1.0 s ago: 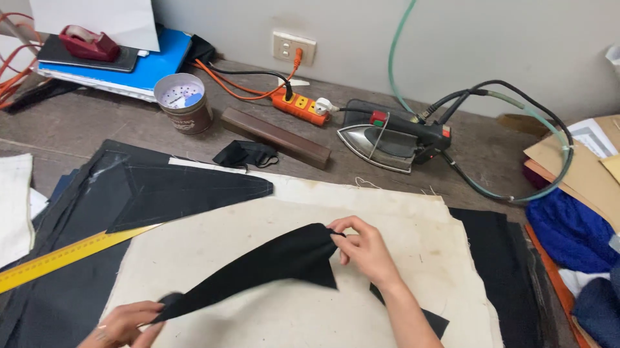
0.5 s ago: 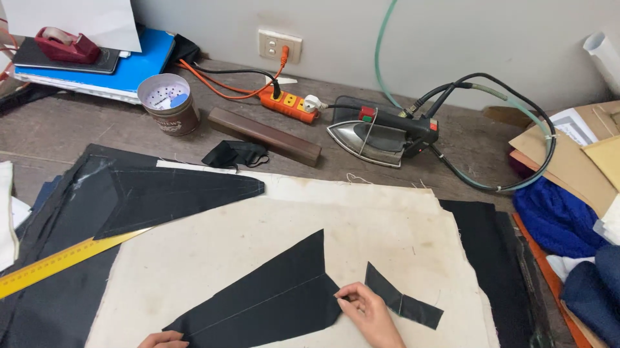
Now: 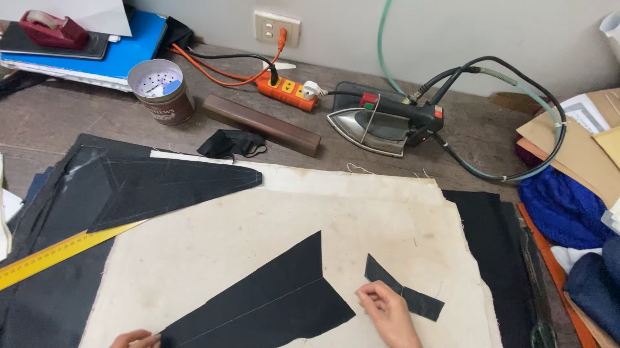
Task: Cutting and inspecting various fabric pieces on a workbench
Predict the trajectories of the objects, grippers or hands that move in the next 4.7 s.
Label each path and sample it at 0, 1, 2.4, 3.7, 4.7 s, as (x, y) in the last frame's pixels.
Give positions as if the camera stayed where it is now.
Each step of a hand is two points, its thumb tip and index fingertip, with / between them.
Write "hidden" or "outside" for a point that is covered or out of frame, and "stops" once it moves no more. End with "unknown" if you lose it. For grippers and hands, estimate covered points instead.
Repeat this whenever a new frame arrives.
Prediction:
large black tapered fabric piece: (271, 302) (269, 296) (322, 284) (333, 256) (333, 256)
small black V-shaped fabric strip: (403, 293) (403, 293) (395, 281) (321, 273) (320, 275)
left hand: (161, 342)/(158, 334) (269, 325)/(262, 294) (321, 243)/(316, 245) (308, 247)/(310, 235) (306, 245)/(310, 235)
right hand: (359, 294)/(357, 296) (279, 314)/(278, 282) (384, 309)/(388, 312) (342, 318)/(344, 306) (345, 314)/(352, 305)

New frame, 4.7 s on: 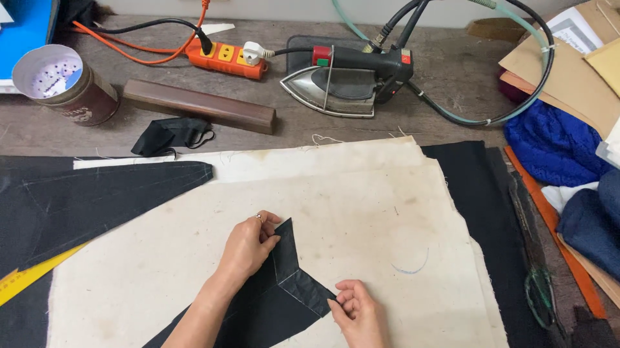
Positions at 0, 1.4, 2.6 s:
left hand: (275, 240)/(278, 226) (272, 238)/(269, 228) (286, 282)/(286, 260)
right hand: (329, 303)/(336, 291) (331, 300)/(337, 292) (350, 304)/(345, 304)

